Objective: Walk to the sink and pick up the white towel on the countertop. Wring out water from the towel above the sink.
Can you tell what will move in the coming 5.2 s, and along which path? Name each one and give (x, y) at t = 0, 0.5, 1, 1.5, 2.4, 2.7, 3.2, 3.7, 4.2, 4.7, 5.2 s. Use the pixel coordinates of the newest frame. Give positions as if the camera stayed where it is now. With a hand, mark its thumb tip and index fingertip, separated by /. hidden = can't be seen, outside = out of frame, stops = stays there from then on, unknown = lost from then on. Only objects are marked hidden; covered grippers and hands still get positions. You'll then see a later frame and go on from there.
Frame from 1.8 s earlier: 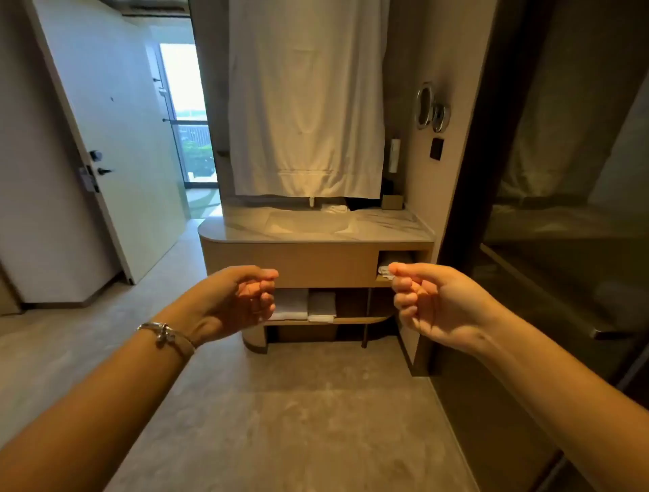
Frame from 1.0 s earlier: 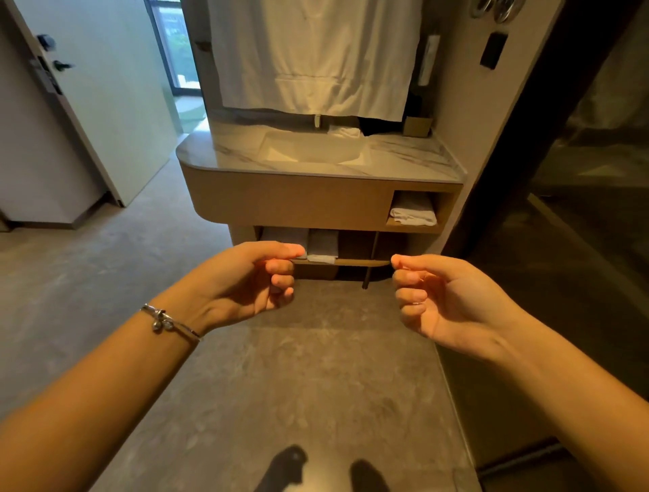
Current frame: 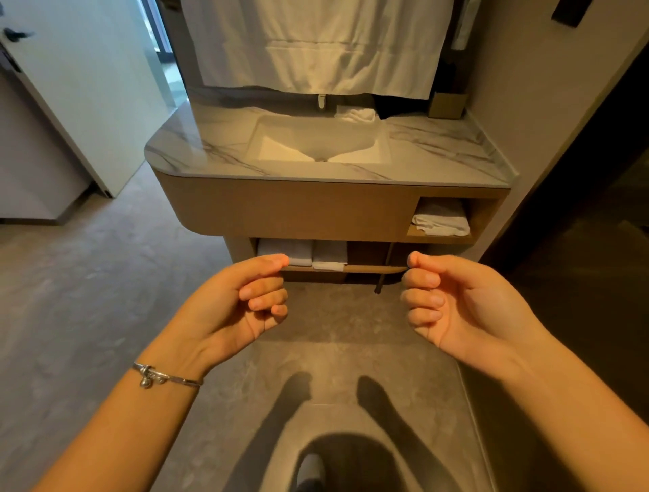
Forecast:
small white towel: (356, 115) (356, 115) (356, 115) (356, 115) (356, 115) (356, 115) (357, 117) (356, 110) (353, 106) (350, 107) (351, 93)
left hand: (283, 258)/(274, 272) (296, 172)/(293, 169) (312, 128)/(309, 121) (323, 92)/(323, 87) (338, 71)/(331, 70) (344, 100)/(346, 98) (345, 116)/(351, 110) (354, 113)/(353, 114) (350, 113)/(350, 116) (341, 109)/(343, 103) (349, 104)/(354, 103)
right hand: (415, 261)/(419, 264) (394, 169)/(397, 171) (388, 113)/(393, 117) (391, 84)/(394, 87) (389, 49)/(392, 57) (381, 80)/(380, 81) (363, 123)/(364, 114) (373, 111)/(365, 104) (365, 104)/(359, 101) (355, 113)/(357, 107) (363, 88)/(357, 79)

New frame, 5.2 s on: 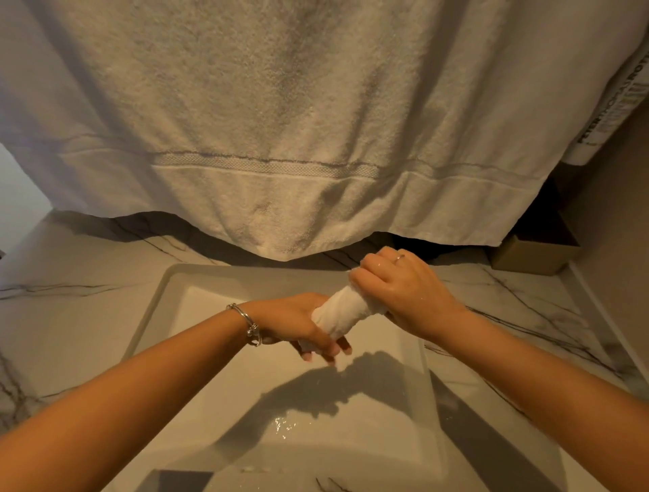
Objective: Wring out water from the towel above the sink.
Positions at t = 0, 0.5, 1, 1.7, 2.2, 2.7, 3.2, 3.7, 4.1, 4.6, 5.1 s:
small white towel: (344, 309) (347, 327) (353, 318) (359, 316) (361, 311) (361, 295) (365, 299) (363, 298) (361, 301) (357, 303) (350, 309)
left hand: (339, 354)/(351, 329) (330, 315)/(337, 292) (343, 362)/(359, 334) (338, 305)/(346, 287) (354, 349)/(355, 323) (343, 292)/(345, 277) (344, 285)/(354, 264) (344, 284)/(351, 264) (343, 286)/(349, 266) (339, 288)/(346, 268) (329, 312)/(330, 283)
right hand: (375, 293)/(360, 278) (362, 369)/(353, 357) (382, 300)/(368, 289) (364, 358)/(358, 343) (382, 293)/(377, 280) (371, 311)/(370, 305) (360, 335)/(367, 321) (357, 334)/(362, 322) (355, 336)/(360, 324) (352, 339)/(360, 325) (352, 341)/(359, 333)

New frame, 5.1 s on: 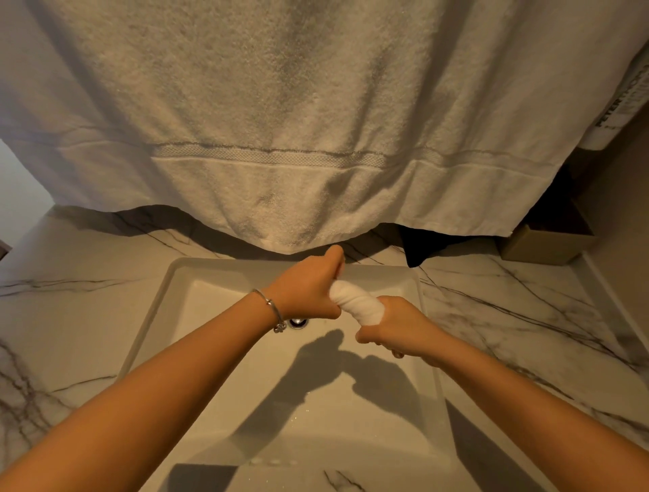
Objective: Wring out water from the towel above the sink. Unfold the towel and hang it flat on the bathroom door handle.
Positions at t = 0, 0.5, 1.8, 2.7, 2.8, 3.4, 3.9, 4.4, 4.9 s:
small white towel: (357, 302) (356, 288) (372, 282) (378, 320) (371, 305) (366, 312) (367, 284) (399, 305) (585, 481)
left hand: (336, 306)/(336, 277) (335, 265)/(342, 296) (380, 277)/(369, 264) (365, 288)/(364, 279) (348, 285)/(348, 277) (321, 254)/(303, 266) (314, 244)/(274, 264) (351, 228)/(304, 237) (497, 298)/(451, 279)
right hand: (359, 335)/(367, 327) (379, 303)/(383, 272) (379, 274)/(372, 267) (384, 275)/(394, 277) (408, 275)/(404, 273) (446, 245)/(463, 273) (434, 271)/(463, 285) (487, 278)/(514, 280) outside

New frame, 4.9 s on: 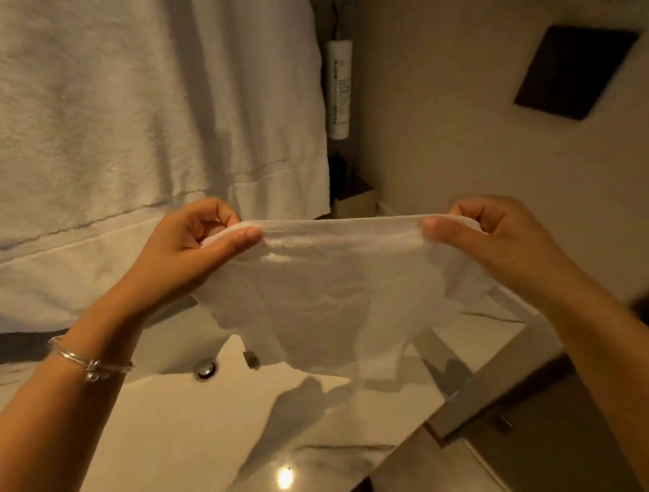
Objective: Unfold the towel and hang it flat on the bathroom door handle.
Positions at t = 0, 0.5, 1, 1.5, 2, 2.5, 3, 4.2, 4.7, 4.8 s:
small white towel: (343, 294) outside hidden hidden hidden hidden hidden hidden hidden hidden
left hand: (260, 228)/(246, 236) outside unknown

